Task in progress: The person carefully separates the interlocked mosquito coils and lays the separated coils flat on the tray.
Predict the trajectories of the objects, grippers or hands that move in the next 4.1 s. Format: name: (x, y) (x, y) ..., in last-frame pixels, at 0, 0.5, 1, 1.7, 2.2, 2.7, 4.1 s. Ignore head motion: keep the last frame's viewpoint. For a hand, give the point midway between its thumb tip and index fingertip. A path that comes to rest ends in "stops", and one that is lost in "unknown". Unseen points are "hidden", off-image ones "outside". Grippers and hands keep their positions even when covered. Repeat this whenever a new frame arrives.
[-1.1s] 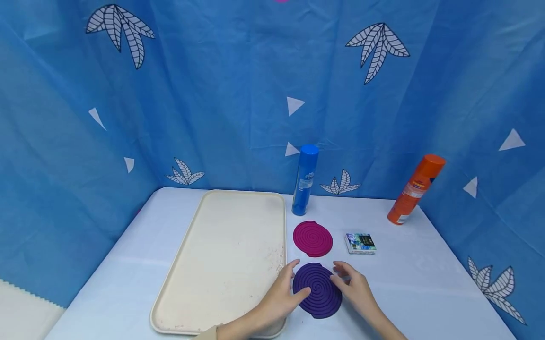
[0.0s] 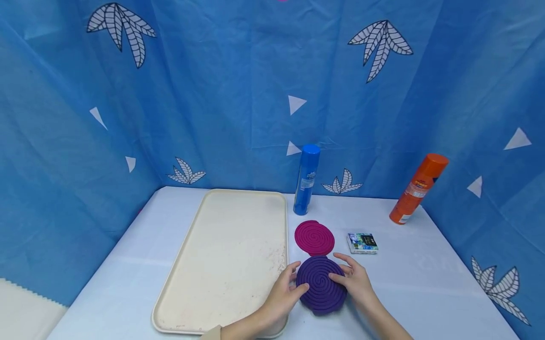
purple spiral mosquito coil: (321, 284) (305, 230) (289, 212) (296, 211) (292, 205) (293, 209) (285, 202)
purple spiral mosquito coil: (321, 284) (305, 230) (289, 212) (296, 211) (295, 205) (298, 208) (303, 201)
left hand: (304, 275) (284, 227) (269, 204) (289, 220) (289, 215) (294, 220) (264, 204)
right hand: (332, 267) (321, 219) (307, 207) (307, 208) (304, 202) (301, 209) (313, 204)

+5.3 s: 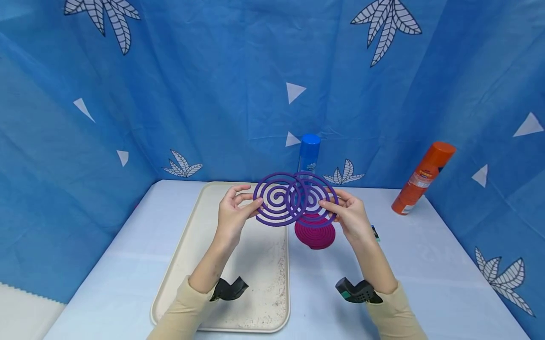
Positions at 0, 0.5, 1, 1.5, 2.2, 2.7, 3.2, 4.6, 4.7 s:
purple spiral mosquito coil: (278, 199) (281, 206) (278, 204) (274, 197) (272, 192) (272, 188) (269, 188) (263, 184) (261, 184)
purple spiral mosquito coil: (312, 199) (311, 198) (312, 194) (311, 191) (313, 189) stops
left hand: (255, 193) (266, 200) (260, 193) (253, 191) (251, 188) (253, 189) (249, 188) (239, 183) (238, 183)
right hand: (322, 196) (326, 193) (329, 191) (329, 191) (330, 190) (334, 190) (332, 189) (336, 186) (336, 186)

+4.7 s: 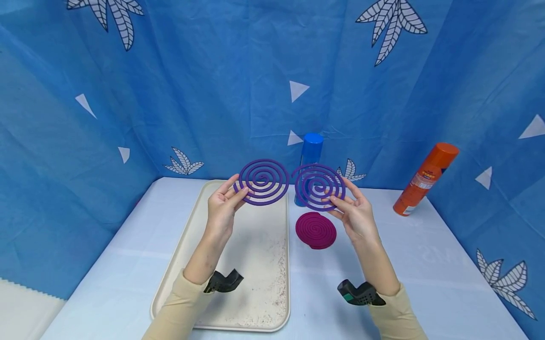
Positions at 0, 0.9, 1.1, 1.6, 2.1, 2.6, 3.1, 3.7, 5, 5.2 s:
purple spiral mosquito coil: (263, 182) (236, 180) (230, 186) (225, 198) (225, 203) stops
purple spiral mosquito coil: (319, 187) (316, 190) (315, 190) (310, 193) (297, 201) (275, 202) (264, 204) stops
left hand: (240, 181) (216, 183) (214, 187) (209, 198) (202, 203) (202, 199) (216, 192) (217, 190) (303, 226) (305, 226)
right hand: (339, 186) (336, 188) (336, 188) (330, 191) (315, 199) (290, 200) (275, 201) (276, 198) (333, 220) (332, 222)

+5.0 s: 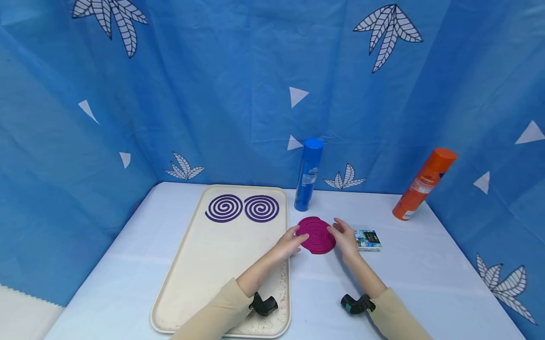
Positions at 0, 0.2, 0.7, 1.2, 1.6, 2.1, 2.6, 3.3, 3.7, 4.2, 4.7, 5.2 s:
magenta spiral mosquito coil: (316, 235) (316, 235) (317, 237) (306, 217) (294, 213) (300, 214) (302, 212) (301, 213) (300, 215) (297, 217) (297, 216) (292, 207)
magenta spiral mosquito coil: (316, 235) (316, 235) (317, 237) (306, 217) (294, 213) (300, 214) (302, 212) (304, 212) (302, 215) (299, 216) (301, 217) (306, 207)
left hand: (303, 231) (304, 231) (302, 230) (288, 211) (272, 202) (292, 219) (295, 219) (297, 221) (297, 222) (295, 224) (285, 218) (275, 210)
right hand: (332, 225) (332, 227) (332, 232) (324, 213) (313, 211) (315, 210) (313, 211) (312, 211) (306, 213) (306, 214) (308, 211) (311, 211)

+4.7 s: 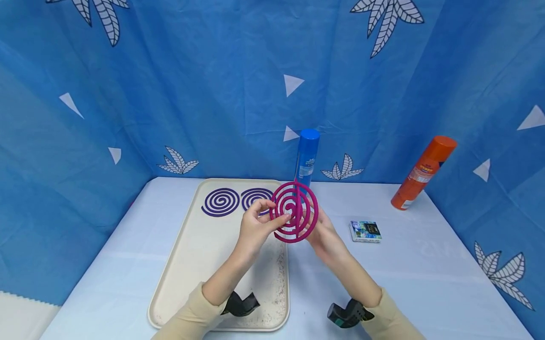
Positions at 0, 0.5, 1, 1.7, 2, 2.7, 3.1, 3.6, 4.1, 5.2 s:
magenta spiral mosquito coil: (294, 212) (288, 202) (290, 204) (293, 207) (289, 204) (284, 205) (281, 206) (281, 205) (288, 205) (280, 202)
magenta spiral mosquito coil: (298, 212) (303, 201) (304, 202) (304, 205) (303, 203) (305, 203) stops
left hand: (282, 213) (271, 205) (270, 204) (275, 207) (271, 204) (267, 202) (264, 201) (264, 200) (272, 199) (264, 194)
right hand: (305, 205) (309, 205) (312, 203) (309, 207) (310, 207) (315, 206) (315, 206) (315, 204) (311, 206) (321, 200)

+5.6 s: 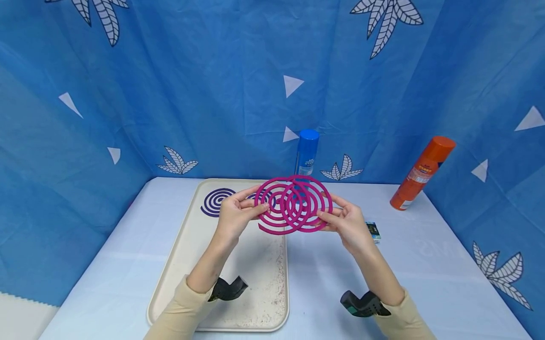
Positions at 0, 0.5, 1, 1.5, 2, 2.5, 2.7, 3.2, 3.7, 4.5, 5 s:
magenta spiral mosquito coil: (279, 206) (281, 208) (280, 209) (282, 214) (280, 200) (282, 198) (281, 198) (279, 202) (276, 207) (274, 203) (270, 198)
magenta spiral mosquito coil: (307, 203) (311, 204) (313, 206) (315, 211) (308, 189) (311, 190) (311, 191) (315, 194) (320, 197) (324, 196) (327, 192)
left hand: (263, 196) (265, 198) (264, 198) (266, 201) (261, 192) (265, 192) (264, 192) (264, 194) (263, 196) (256, 192) (250, 187)
right hand: (322, 201) (324, 200) (327, 199) (328, 202) (324, 197) (325, 197) (327, 198) (333, 197) (339, 194) (346, 189) (349, 188)

